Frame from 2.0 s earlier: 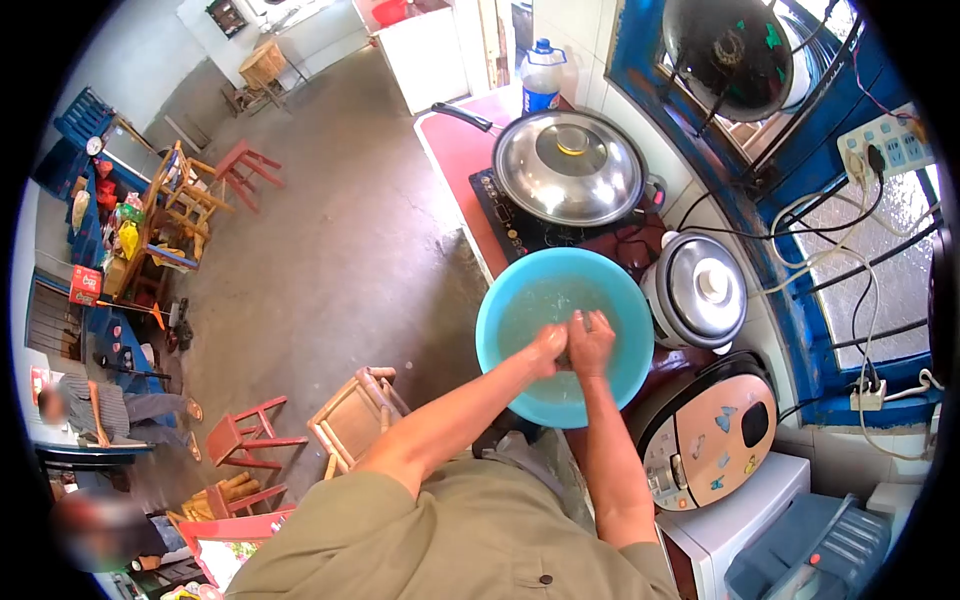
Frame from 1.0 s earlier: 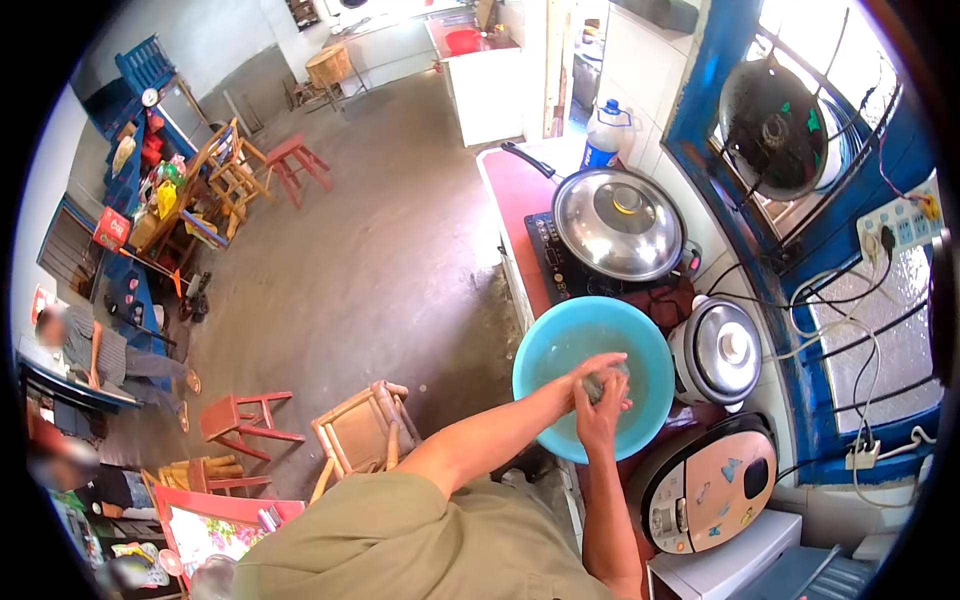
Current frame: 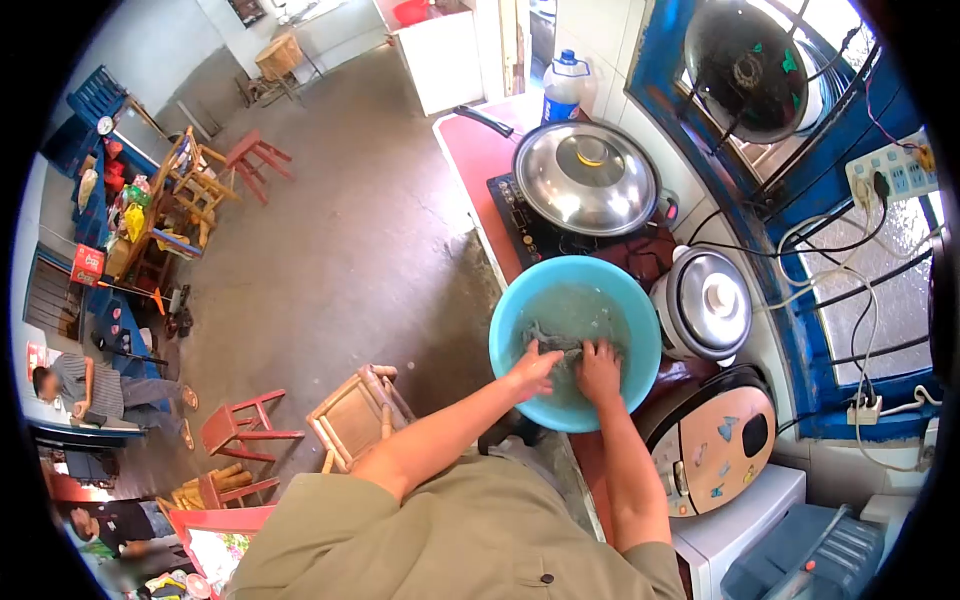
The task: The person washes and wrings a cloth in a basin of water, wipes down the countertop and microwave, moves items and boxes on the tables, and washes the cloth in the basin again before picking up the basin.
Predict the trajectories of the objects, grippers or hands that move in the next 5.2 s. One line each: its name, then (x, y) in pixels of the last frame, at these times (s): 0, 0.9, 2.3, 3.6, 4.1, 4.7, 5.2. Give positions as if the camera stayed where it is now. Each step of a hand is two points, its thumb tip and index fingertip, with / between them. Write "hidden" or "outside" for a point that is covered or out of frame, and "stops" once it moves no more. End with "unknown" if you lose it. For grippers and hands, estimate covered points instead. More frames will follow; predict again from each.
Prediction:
gray-green cloth: (561, 346) (588, 343) (551, 352) (549, 328) (580, 348) (572, 343) (548, 356)
left hand: (563, 352)/(535, 345) (577, 322)/(573, 311) (534, 324)/(553, 329) (555, 294)/(580, 314) (557, 338)/(561, 315) (558, 353)/(555, 341) (537, 359)/(539, 344)
right hand: (576, 362)/(587, 337) (601, 353)/(605, 340) (571, 386)/(585, 371) (586, 346)/(589, 332) (606, 351)/(623, 342) (592, 318)/(596, 330) (559, 342)/(565, 332)

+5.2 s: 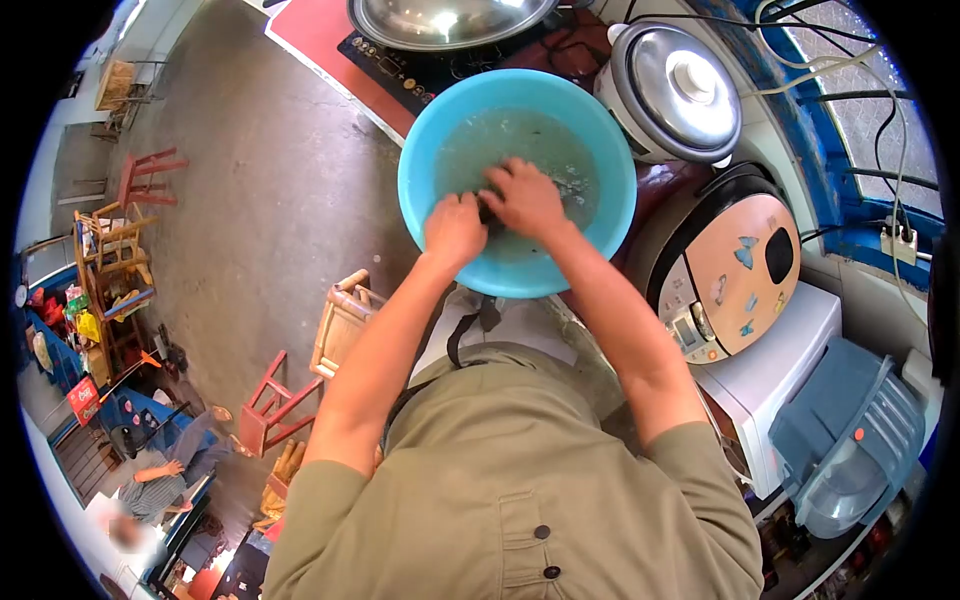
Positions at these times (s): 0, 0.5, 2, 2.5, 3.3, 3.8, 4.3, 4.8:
gray-green cloth: (489, 210) (524, 188) (519, 203) (482, 186) (503, 234) (528, 214) (543, 199) (543, 195)
left hand: (478, 217)/(473, 200) (477, 216)/(482, 196) (480, 195)/(470, 192) (491, 174)/(489, 166) (499, 156)/(536, 171) (516, 154)/(546, 172) (561, 213)/(558, 198) (555, 220)/(539, 203)
right hand: (494, 189)/(498, 172) (561, 136)/(566, 134) (575, 173)/(570, 174) (486, 216)/(500, 173) (502, 251)/(495, 212) (536, 165)/(533, 167) (536, 165)/(535, 149) (528, 144)/(521, 158)

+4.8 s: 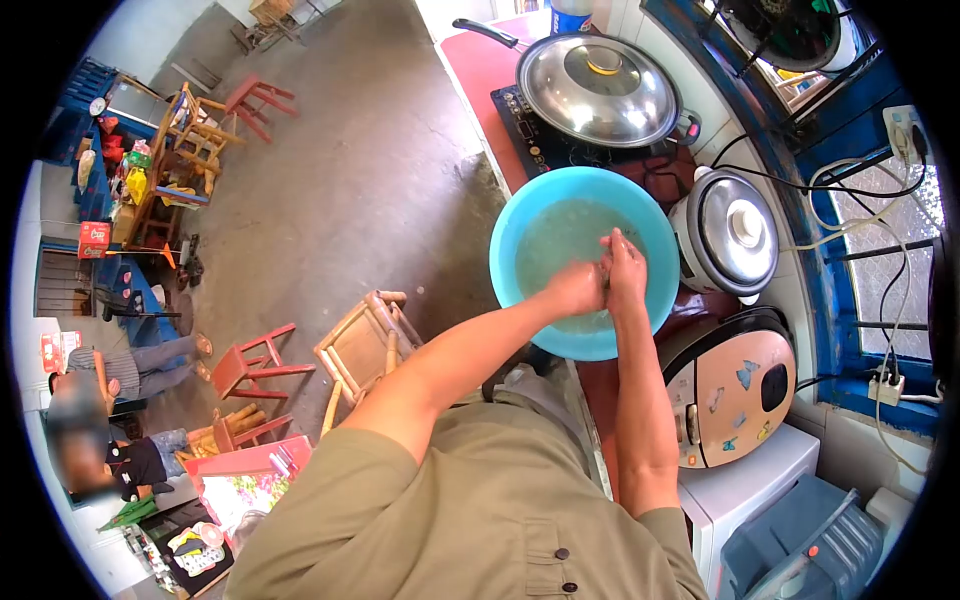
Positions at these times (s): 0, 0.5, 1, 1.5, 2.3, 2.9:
turquoise plastic basin: (583, 262) (583, 262) (587, 264) (591, 267) (423, 134) (338, 48)
gray-green cloth: (605, 276) (603, 298) (635, 347) (611, 384) (434, 199) (371, 36)
left hand: (605, 300)/(597, 284) (594, 307)/(589, 309) (537, 276)/(511, 226) (513, 285)/(528, 270) (338, 162)/(346, 166) (294, 68)/(296, 67)
right hand: (610, 231)/(600, 240) (628, 256)/(624, 275) (660, 299)/(651, 315) (625, 339)/(645, 329) (439, 160)/(466, 139) (370, 17)/(383, 18)

